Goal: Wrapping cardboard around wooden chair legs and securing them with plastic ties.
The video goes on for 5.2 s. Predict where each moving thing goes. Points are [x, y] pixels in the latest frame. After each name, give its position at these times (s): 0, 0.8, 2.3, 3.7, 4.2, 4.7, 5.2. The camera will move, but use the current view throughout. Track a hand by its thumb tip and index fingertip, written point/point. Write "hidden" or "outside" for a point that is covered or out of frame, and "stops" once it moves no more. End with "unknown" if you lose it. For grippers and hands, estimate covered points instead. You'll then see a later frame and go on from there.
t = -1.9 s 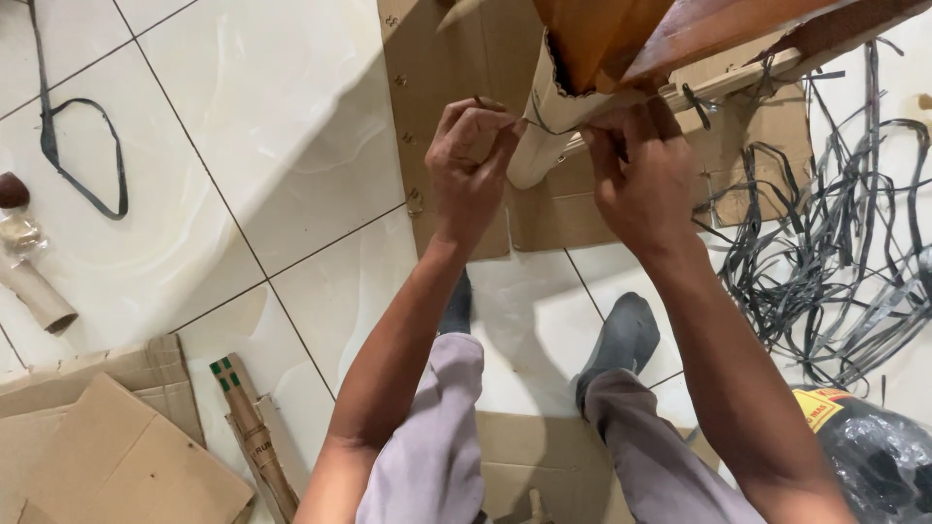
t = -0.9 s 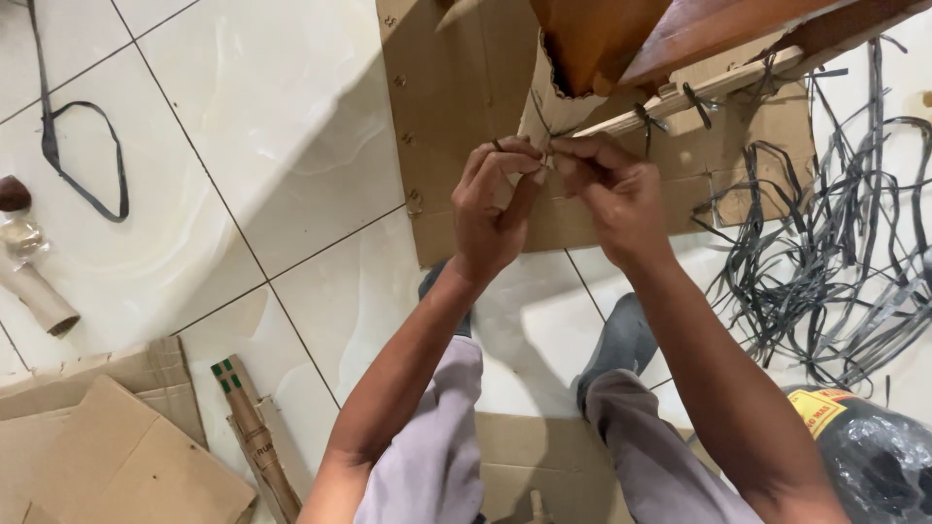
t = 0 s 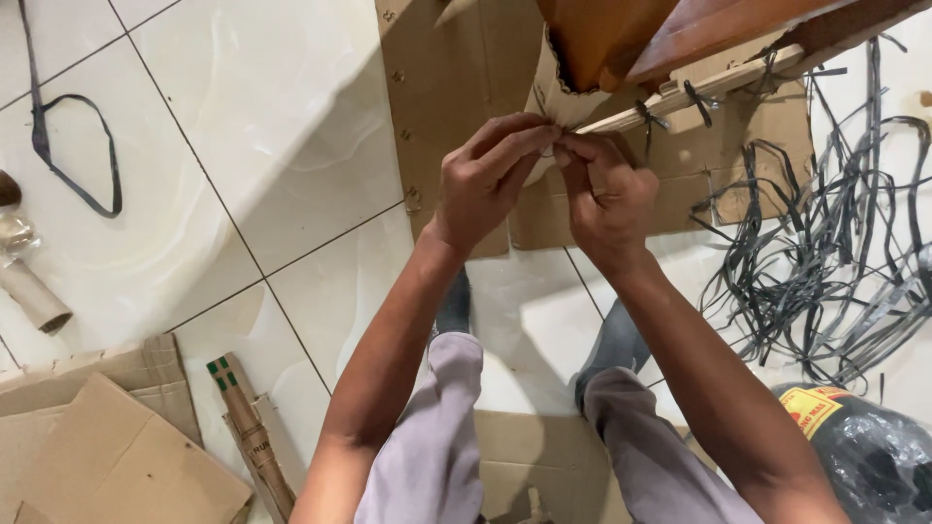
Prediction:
black plastic tie strip: [558, 127] [556, 126] [553, 130] [560, 139] [565, 137] [575, 142] [575, 142]
left hand: [542, 144]/[549, 127] [542, 139]/[545, 126] [546, 142]/[542, 133] [539, 112]/[543, 118] [554, 124]/[546, 127] [561, 195]/[555, 173] [612, 305]/[613, 294]
right hand: [561, 151]/[563, 138] [562, 145]/[577, 136] [556, 160]/[557, 147] [574, 178]/[571, 168] [560, 181]/[565, 171] [576, 215]/[580, 206] [664, 253]/[662, 257]

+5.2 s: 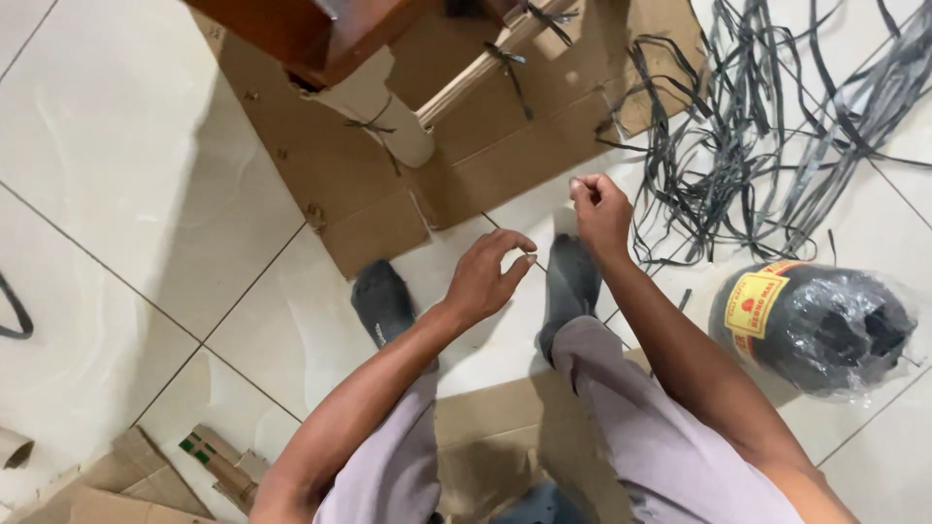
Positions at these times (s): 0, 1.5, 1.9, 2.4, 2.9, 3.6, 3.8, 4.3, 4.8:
black plastic tie strip: hidden [654, 183] [670, 156] [544, 219] [492, 210] [482, 65] [472, 79] [451, 111] [442, 155]
left hand: [527, 257]/[527, 245] [533, 276]/[531, 269] [534, 273]/[532, 263] [556, 240]/[551, 209] [470, 203]/[484, 203] [357, 90]/[337, 59] [365, 81]/[356, 33] [369, 161]/[377, 150] [406, 197]/[412, 196]
right hand: [575, 181]/[576, 186] [653, 182]/[659, 183] [666, 150]/[662, 160] [554, 200]/[550, 205] [522, 216]/[516, 222] [473, 54]/[477, 69] [457, 70]/[435, 35] [468, 111]/[473, 126] [462, 195]/[460, 203]

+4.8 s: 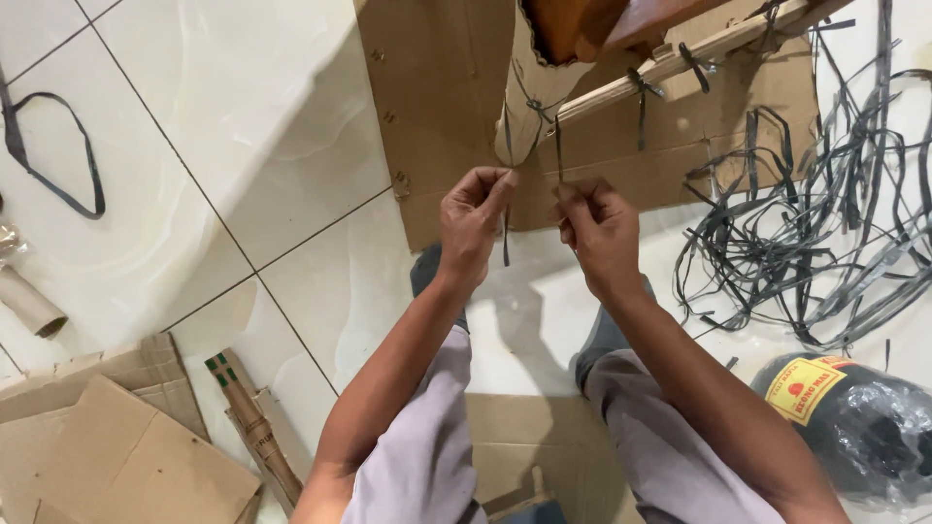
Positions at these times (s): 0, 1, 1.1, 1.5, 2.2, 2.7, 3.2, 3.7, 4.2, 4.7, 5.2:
black plastic tie strip: [558, 148] [541, 168] [539, 172] [534, 167] [536, 177] [533, 184] [529, 162] [528, 156] [526, 158] [527, 150] [526, 128]
left hand: [509, 178]/[512, 179] [530, 192]/[536, 192] [530, 191]/[535, 188] [531, 196]/[536, 190] [526, 204]/[528, 191] [522, 220]/[520, 214] [480, 156]/[516, 159] [510, 168]/[518, 166] [515, 176]/[520, 156] [492, 158]/[486, 157] [463, 140]/[458, 146]
right hand: [565, 191]/[559, 198] [544, 216]/[541, 216] [560, 199]/[559, 195] [533, 174]/[539, 170] [548, 180]/[547, 171] [552, 196]/[533, 171] [541, 189]/[535, 177] [539, 171]/[541, 170] [533, 179]/[539, 177] [560, 160]/[561, 148] [580, 136]/[586, 129]

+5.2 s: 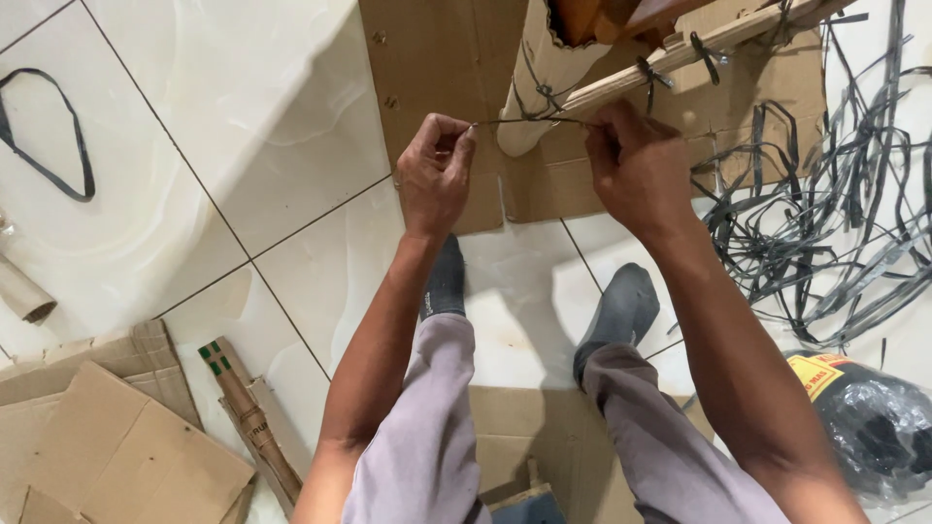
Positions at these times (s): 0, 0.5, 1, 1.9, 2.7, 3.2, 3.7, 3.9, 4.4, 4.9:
left hand: [470, 129]/[464, 136] [468, 130]/[460, 128] [466, 139]/[472, 120] [505, 114]/[511, 115] [528, 115]/[529, 127] [528, 123]/[534, 131] [522, 140]/[524, 129] [522, 137]/[524, 126] [519, 112]/[520, 109] [527, 115]/[527, 103]
right hand: [589, 129]/[597, 122] [590, 141]/[574, 122] [584, 161]/[581, 144] [542, 144]/[534, 130] [550, 139]/[559, 128] [547, 140]/[544, 126] [536, 148]/[538, 135] [535, 151]/[537, 135] [557, 143]/[561, 138] [541, 153]/[545, 154]

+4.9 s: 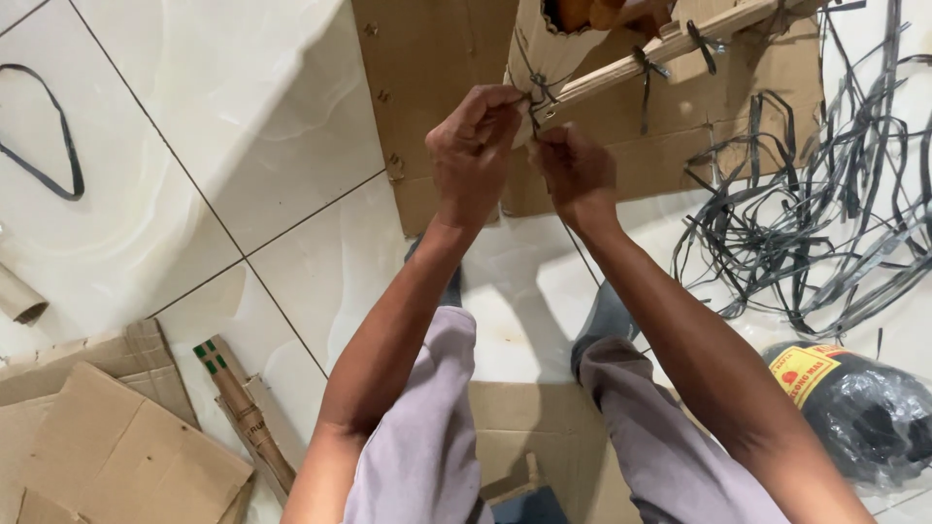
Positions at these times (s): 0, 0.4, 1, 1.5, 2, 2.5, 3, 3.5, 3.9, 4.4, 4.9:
black plastic tie strip: [533, 108] [537, 114] [556, 105] stops
black plastic tie strip: hidden hidden hidden hidden [706, 243] [589, 234] [564, 259] [611, 230] [647, 109] [573, 91] [562, 123]
left hand: [518, 107]/[519, 95] [527, 111]/[525, 103] [549, 168]/[542, 143] [607, 275]/[609, 262] [599, 283]/[599, 272] [590, 245]/[591, 232] [570, 267]/[570, 273] [563, 255]/[558, 250] [495, 98]/[493, 70] [515, 85]/[524, 73] [511, 135]/[513, 141]
right hand: [534, 144]/[539, 146] [524, 151]/[531, 154] [549, 183]/[549, 172] [663, 222]/[660, 218] [727, 237]/[720, 231] [607, 257]/[603, 248] [575, 251]/[572, 248] [618, 222]/[613, 224] [650, 98]/[645, 113] [574, 87]/[575, 98] [571, 139]/[569, 151]

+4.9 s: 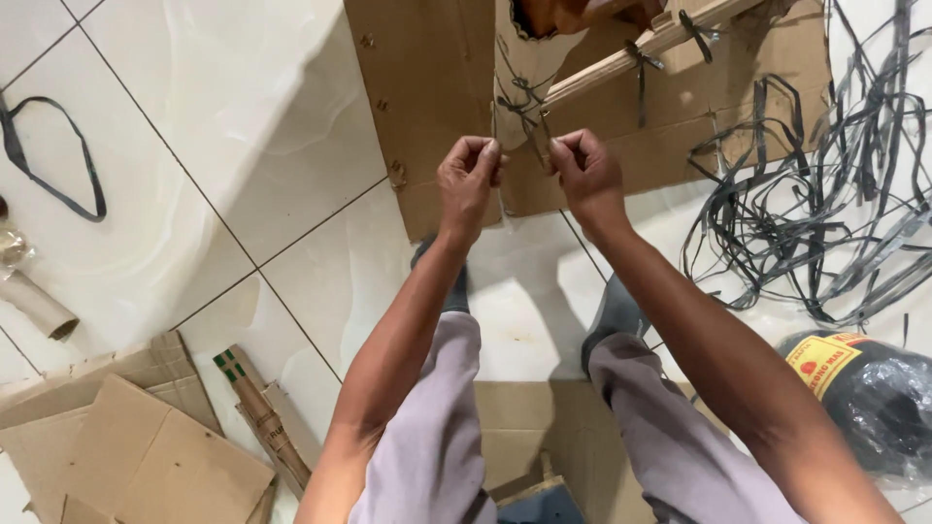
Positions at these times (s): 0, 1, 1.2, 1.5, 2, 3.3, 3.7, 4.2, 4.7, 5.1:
black plastic tie strip: [543, 128] [535, 168] [532, 170] [527, 171] [522, 152] [519, 138] [516, 139] [512, 137] [510, 111] [509, 107]
left hand: [493, 143]/[497, 149] [523, 174]/[524, 176] [526, 175]/[529, 181] [528, 181]/[530, 179] [523, 182]/[528, 176] [508, 143]/[513, 143] [509, 148]/[512, 141] [509, 147]/[504, 132] [481, 123]/[473, 122] [473, 111]/[465, 111]
right hand: [553, 144]/[553, 155] [535, 198]/[533, 206] [537, 200]/[536, 207] [545, 192]/[552, 190] [523, 157]/[532, 155] [528, 152]/[529, 143] [523, 142]/[529, 136] [523, 146]/[521, 134] [542, 111]/[551, 106] [549, 115]/[555, 106]

